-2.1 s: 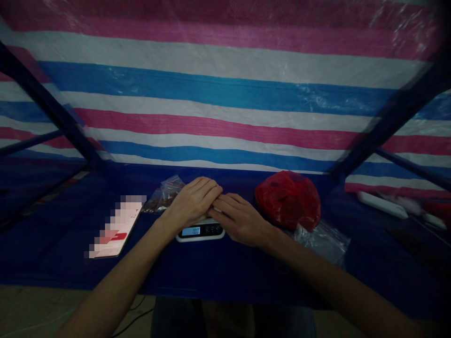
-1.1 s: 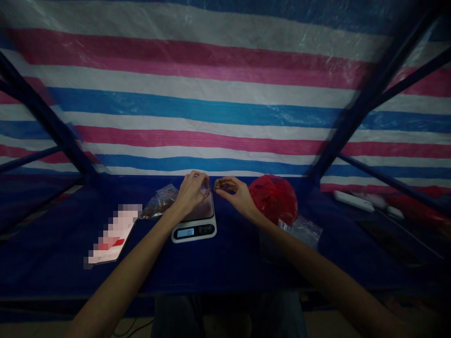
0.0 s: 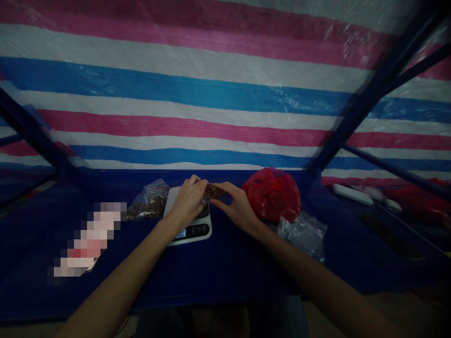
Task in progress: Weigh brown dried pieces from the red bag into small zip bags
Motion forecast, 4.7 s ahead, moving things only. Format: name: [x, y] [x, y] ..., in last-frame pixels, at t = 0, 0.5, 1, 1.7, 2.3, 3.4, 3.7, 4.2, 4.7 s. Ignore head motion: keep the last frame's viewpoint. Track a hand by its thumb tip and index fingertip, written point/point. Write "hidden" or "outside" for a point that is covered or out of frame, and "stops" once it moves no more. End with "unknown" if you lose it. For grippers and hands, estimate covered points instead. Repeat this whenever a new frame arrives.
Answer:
small clear zip bag of brown pieces: [205, 196] [205, 198] [207, 195] [196, 196] [212, 200] [219, 205] [219, 207] [220, 216] [174, 180]
small clear plastic cup: [214, 192] [212, 190] [214, 191] [224, 189] hidden hidden hidden hidden [220, 194]
left hand: [203, 196]/[208, 191] [209, 196]/[210, 190] [214, 195]/[215, 187] [203, 179]/[199, 177] [214, 184]/[210, 186] [219, 188]/[217, 197] [221, 189]/[216, 200] [223, 196]/[220, 203] [168, 163]/[171, 167]
right hand: [210, 201]/[210, 186] [218, 196]/[207, 178] [225, 194]/[210, 186] [226, 184]/[223, 182] [223, 188]/[221, 197] [222, 191]/[219, 195] [222, 191]/[220, 199] [222, 196]/[224, 206] [262, 166]/[250, 164]

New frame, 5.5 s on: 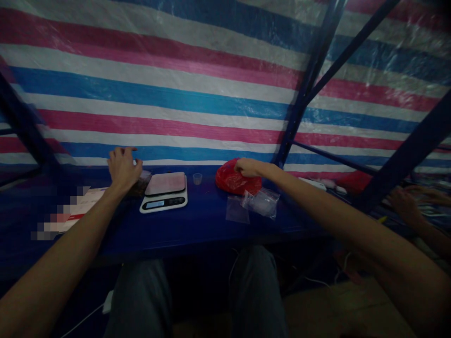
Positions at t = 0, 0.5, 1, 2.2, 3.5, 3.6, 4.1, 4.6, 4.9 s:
handful of brown dried pieces: hidden hidden hidden [198, 161] hidden hidden [196, 181] stops
left hand: [139, 159]/[135, 149] [140, 159]/[136, 147] [141, 160]/[139, 148] [168, 161]/[171, 163] [150, 155]/[155, 163] [151, 155]/[155, 164] [164, 171]/[168, 168] [191, 168]/[193, 170] [197, 177]/[199, 178]

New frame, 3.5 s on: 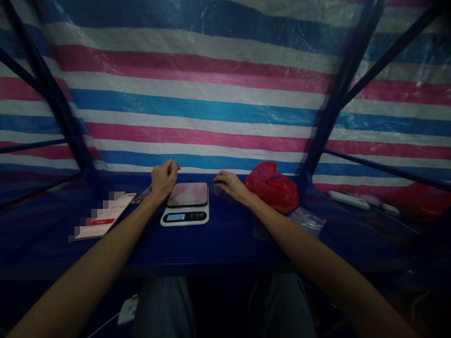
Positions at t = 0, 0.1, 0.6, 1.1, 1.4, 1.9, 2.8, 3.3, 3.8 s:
left hand: [175, 163]/[179, 171] [176, 163]/[179, 172] [185, 178]/[189, 176] [212, 177]/[214, 178] [219, 186]/[220, 187] [205, 171]/[207, 172] [191, 173]/[193, 172] stops
right hand: [215, 184]/[211, 184] [215, 184]/[211, 183] [225, 174]/[217, 172] [242, 165]/[233, 159] [253, 156]/[243, 151] [274, 187]/[267, 187] [265, 177]/[261, 176] [258, 175]/[252, 173] [220, 185]/[216, 184]

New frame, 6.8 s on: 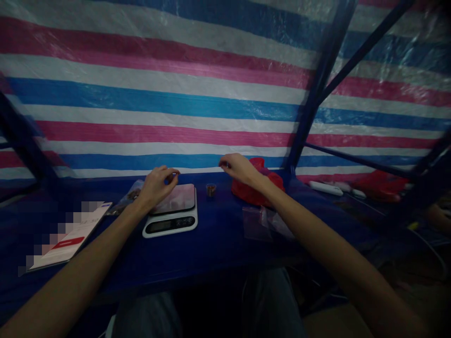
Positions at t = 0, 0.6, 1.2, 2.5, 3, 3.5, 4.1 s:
right hand: [227, 167]/[222, 167] [251, 186]/[244, 187] [246, 171]/[242, 171] [210, 183]/[207, 183] [228, 187]/[225, 188] [222, 189]/[215, 191] [213, 181]/[209, 180]

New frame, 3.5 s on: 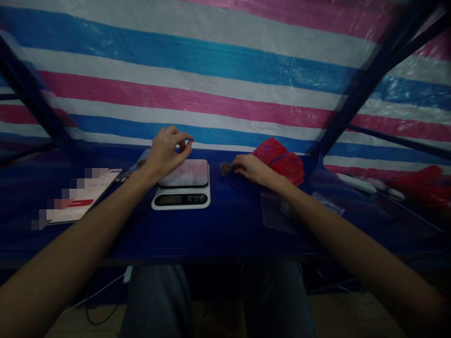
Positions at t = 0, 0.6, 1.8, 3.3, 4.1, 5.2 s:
left hand: [190, 143]/[193, 143] [195, 143]/[200, 143] [195, 146]/[199, 146] [194, 146]/[199, 146] [199, 149]/[202, 150] [197, 149]/[201, 150]
right hand: [238, 169]/[230, 170] [230, 158]/[226, 157] [279, 167]/[270, 167] [226, 158]/[221, 158] [227, 227]/[214, 217] [230, 180]/[230, 181]

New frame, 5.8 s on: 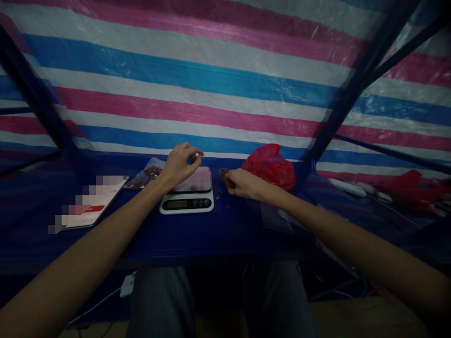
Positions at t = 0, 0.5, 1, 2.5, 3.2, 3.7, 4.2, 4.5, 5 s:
left hand: [199, 157]/[203, 158] [198, 157]/[201, 158] [198, 156]/[202, 158] [195, 155]/[198, 155] [198, 155]/[202, 155] [194, 155]/[198, 155] [180, 150]/[183, 148] stops
right hand: [231, 188]/[229, 190] [229, 169]/[227, 169] [232, 176]/[225, 176] [301, 216]/[281, 207] [218, 195]/[217, 197] [211, 199]/[212, 198] [221, 190]/[221, 192] [222, 190]/[216, 192] [269, 156]/[264, 159]

